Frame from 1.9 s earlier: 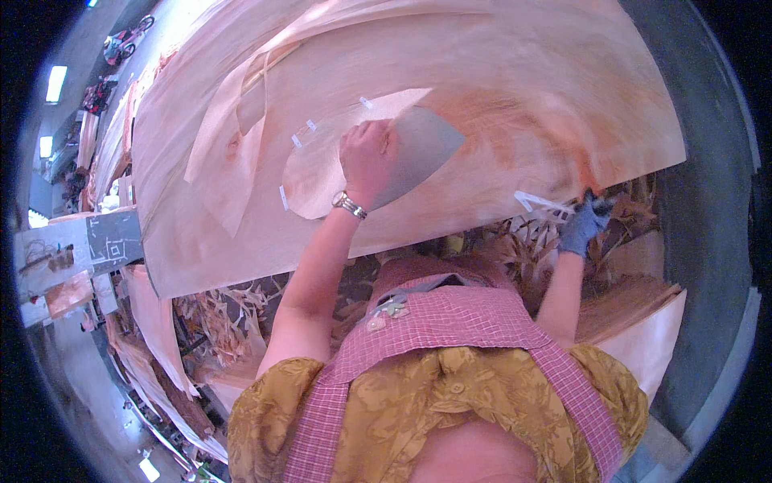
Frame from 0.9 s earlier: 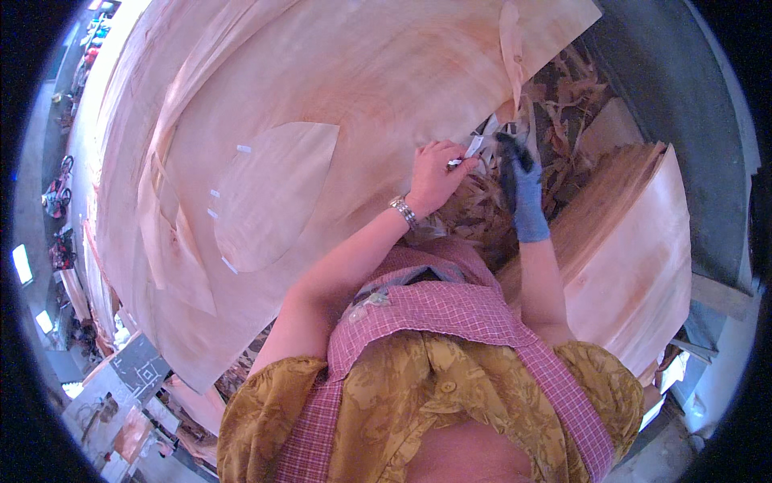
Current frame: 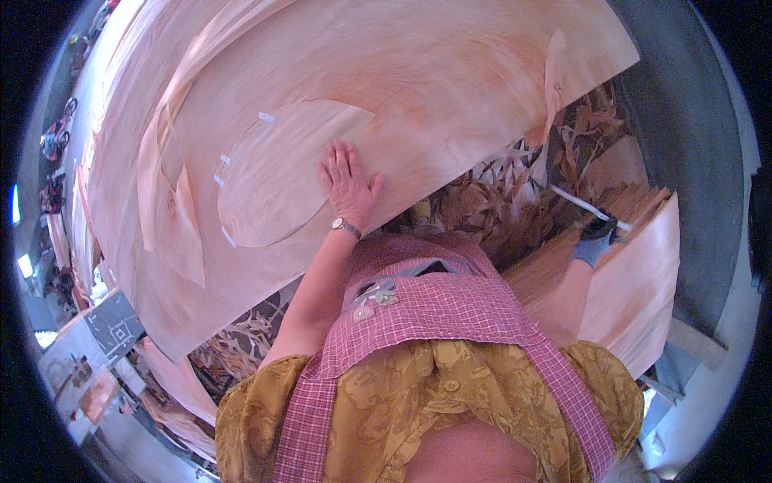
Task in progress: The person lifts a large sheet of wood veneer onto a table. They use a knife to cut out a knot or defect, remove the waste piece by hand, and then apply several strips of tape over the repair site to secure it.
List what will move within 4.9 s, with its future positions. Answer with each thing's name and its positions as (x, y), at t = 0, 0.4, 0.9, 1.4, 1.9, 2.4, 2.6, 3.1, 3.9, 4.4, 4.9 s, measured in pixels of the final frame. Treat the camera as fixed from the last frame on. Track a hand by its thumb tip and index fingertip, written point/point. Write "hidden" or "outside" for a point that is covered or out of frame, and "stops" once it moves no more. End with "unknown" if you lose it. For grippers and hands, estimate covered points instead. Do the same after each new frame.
large veneer sheet: (320, 91) (320, 91) (320, 91) (320, 91) (320, 91) (320, 91) (320, 91) (199, 122) (233, 128) (225, 151) (225, 151)
utility knife: (607, 227) (435, 126) (423, 95) (407, 149) (327, 202) (317, 184) (256, 235) (307, 88) (510, 81) (383, 32) (463, 46)
long veneer offcut with knot and hole: (169, 151) (169, 151) (169, 151) (169, 151) (169, 151) (169, 151) (169, 151) (169, 151) (189, 227) (231, 218) (237, 196)
white tape strip: (585, 205) (412, 131) (405, 157) (396, 193) (373, 206) (357, 216) (257, 262) (273, 296) (316, 365) (269, 324) (203, 304)
left hand: (382, 175)/(351, 144) (371, 148)/(355, 120) (381, 148)/(384, 120) (340, 219)/(311, 198) (339, 240)/(314, 220) (339, 235)/(321, 215) (300, 215)/(290, 196) (211, 236)/(196, 245) (268, 284)/(243, 291) (219, 245)/(190, 246) (173, 200)/(171, 199)
right hand: (606, 215)/(601, 210) (426, 149)/(422, 146) (434, 103)/(435, 97) (387, 171)/(383, 160) (328, 209)/(335, 198) (326, 194)/(326, 189) (272, 264)/(270, 259) (317, 98)/(306, 91) (506, 88)/(508, 68) (386, 48)/(384, 23) (460, 53)/(454, 34)

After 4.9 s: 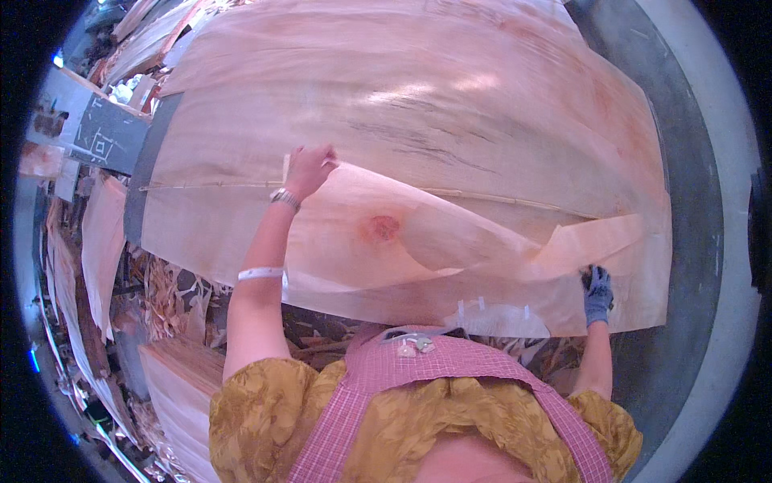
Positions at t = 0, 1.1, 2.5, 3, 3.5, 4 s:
utility knife: (591, 274) (601, 123) (461, 152) (367, 115) (400, 147) (458, 175)
long veneer offcut with knot and hole: (392, 229) (491, 61) (438, 91) stops
white tape strip: (263, 274) (332, 149) (313, 242) (314, 239) (324, 230) (345, 231)
left hand: (334, 164)/(331, 159) (428, 26)/(427, 19) (391, 149)/(382, 123) (371, 134)/(362, 112) (363, 123)/(360, 106) (390, 129)/(383, 112)
right hand: (586, 276)/(593, 264) (590, 116)/(594, 107) (463, 159)/(465, 151) (379, 122)/(383, 118) (411, 157)/(413, 151) (470, 181)/(471, 176)

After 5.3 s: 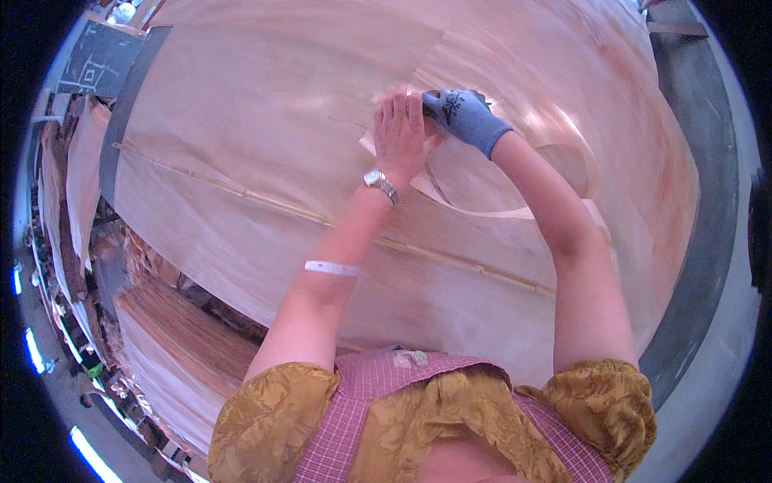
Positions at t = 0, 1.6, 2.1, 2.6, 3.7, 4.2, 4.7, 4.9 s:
utility knife: (427, 101) (554, 179) (670, 180) (642, 297) (634, 375) (448, 244) (482, 304) (524, 267)
long veneer offcut with knot and hole: (531, 139) (535, 160) (617, 190) (615, 248) (590, 253) stops
white tape strip: (332, 268) (362, 261) (362, 267) (367, 249) (354, 235) (387, 255) (431, 300) (513, 278)
left hand: (437, 137)/(420, 94) (473, 173)/(472, 128) (477, 178)/(467, 130) (474, 177)/(469, 126) (461, 176)/(452, 123) (459, 171)/(449, 121) (468, 178)/(457, 130) (469, 179)/(464, 133)
right hand: (435, 109)/(431, 105) (541, 200)/(563, 179) (665, 176)/(672, 173) (641, 306)/(643, 303) (623, 370)/(638, 346) (415, 281)/(423, 263) (474, 327)/(462, 320) (517, 284)/(508, 281)

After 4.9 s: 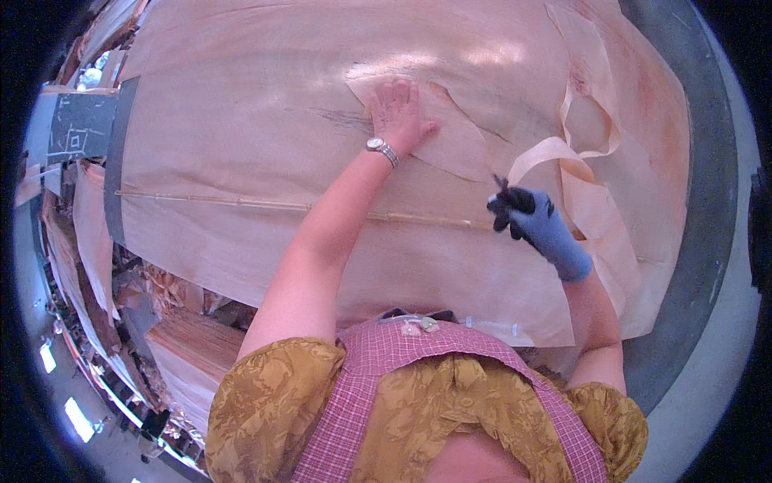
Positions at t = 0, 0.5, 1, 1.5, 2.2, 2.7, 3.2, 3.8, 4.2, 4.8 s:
utility knife: (502, 186) (476, 101) (485, 113) (509, 196) (435, 118) (414, 126) (454, 111) (486, 119) (482, 115) (371, 80)
leaf-shaped veneer patch: (432, 129) (432, 129) (432, 129) (432, 129) (432, 129) (420, 112) (426, 107) (425, 104) (432, 119) (432, 119)
dark-streaked veneer waste piece: hidden hidden hidden hidden hidden (392, 132) (405, 138) (366, 110) (161, 124) (224, 142)
white tape strip: (493, 200) (451, 93) (460, 113) (487, 188) hidden hidden hidden (469, 121) (454, 125) hidden
left hand: (432, 123)/(413, 82) (439, 127)/(424, 80) (436, 126)/(451, 93) (468, 183)/(488, 166) (387, 146)/(385, 133) (380, 129)/(383, 125) (391, 123)/(367, 102) (397, 102)/(402, 96) (186, 123)/(174, 135) (369, 118)/(356, 90)
right hand: (499, 205)/(491, 206) (464, 109)/(454, 112) (475, 125)/(472, 130) (492, 197)/(484, 203) (426, 138)/(433, 130) (413, 150)/(427, 129) (439, 133)/(452, 123) (466, 131)/(468, 126) (454, 133)/(448, 129) (371, 96)/(389, 83)

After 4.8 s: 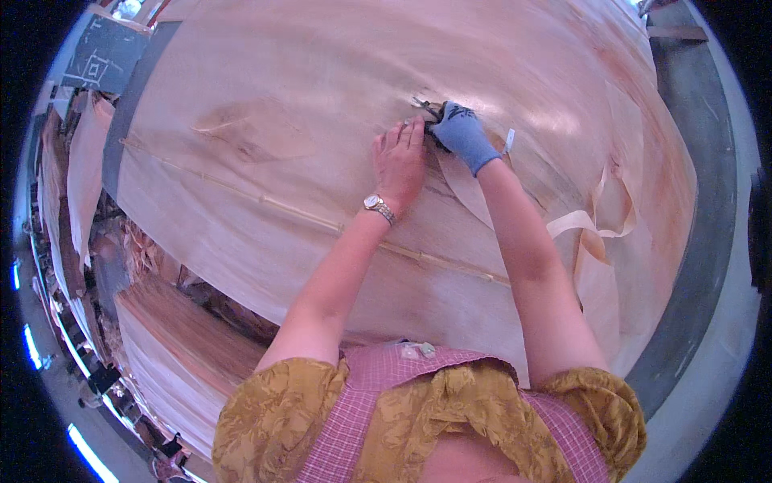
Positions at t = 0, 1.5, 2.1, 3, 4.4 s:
utility knife: (428, 107) (588, 271) (459, 321) (296, 351) (144, 203)
long veneer offcut with knot and hole: (595, 235) (588, 234) (523, 435) (303, 313) hidden
dark-streaked veneer waste piece: (253, 129) (253, 129) (253, 129) (282, 162) hidden
thin bamboo stick: (392, 248) (392, 248) (392, 248) (392, 248) (238, 211)
left hand: (421, 148)/(418, 116) (431, 186)/(434, 157) (367, 171)/(369, 139) (260, 141)/(263, 132) (142, 146)/(148, 128)
right hand: (426, 124)/(444, 116) (579, 276)/(594, 269) (462, 455)/(463, 458) (287, 347)/(303, 353) (139, 199)/(149, 185)

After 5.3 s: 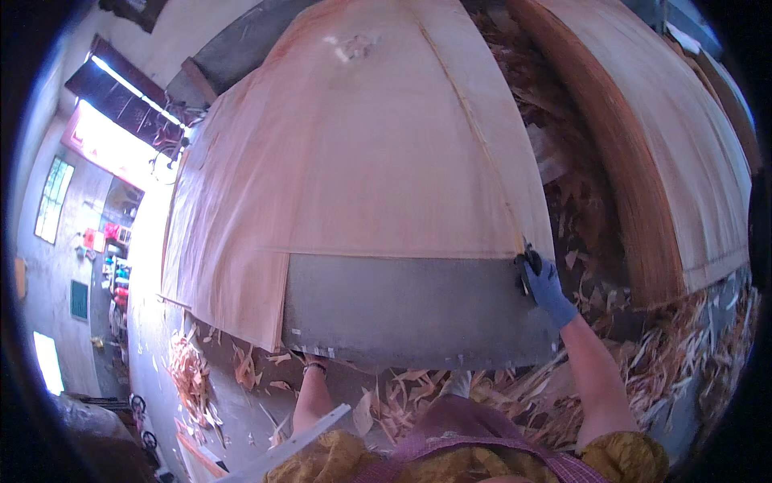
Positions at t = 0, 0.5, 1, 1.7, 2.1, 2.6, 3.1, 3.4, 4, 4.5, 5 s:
large veneer sheet: (410, 127) (410, 127) (419, 149) (407, 151) (425, 126) (490, 134) (561, 117) (591, 134) (661, 138) (664, 147) (670, 154)
utility knife: (526, 268) (524, 259) (525, 308) (507, 371) (527, 337) (558, 295) (708, 261) (749, 258) hidden hidden hidden
thin bamboo stick: (470, 121) (476, 132) (468, 139) (454, 153) (495, 292) hidden hidden hidden hidden hidden hidden
left hand: (322, 344)/(308, 334) (269, 302)/(272, 308) (372, 287)/(363, 263) (311, 233)/(307, 235) (528, 184)/(522, 180) (623, 204)/(606, 201) (623, 222)/(608, 223) (588, 289)/(573, 286) (645, 251)/(639, 246) (677, 290)/(665, 288) (687, 288)/(675, 284)
right hand: (526, 264)/(526, 265) (516, 254)/(519, 256) (521, 301)/(518, 298) (501, 376)/(507, 367) (525, 339)/(526, 333) (549, 299)/(569, 269) (704, 264)/(699, 275) (747, 267)/(744, 252) unknown

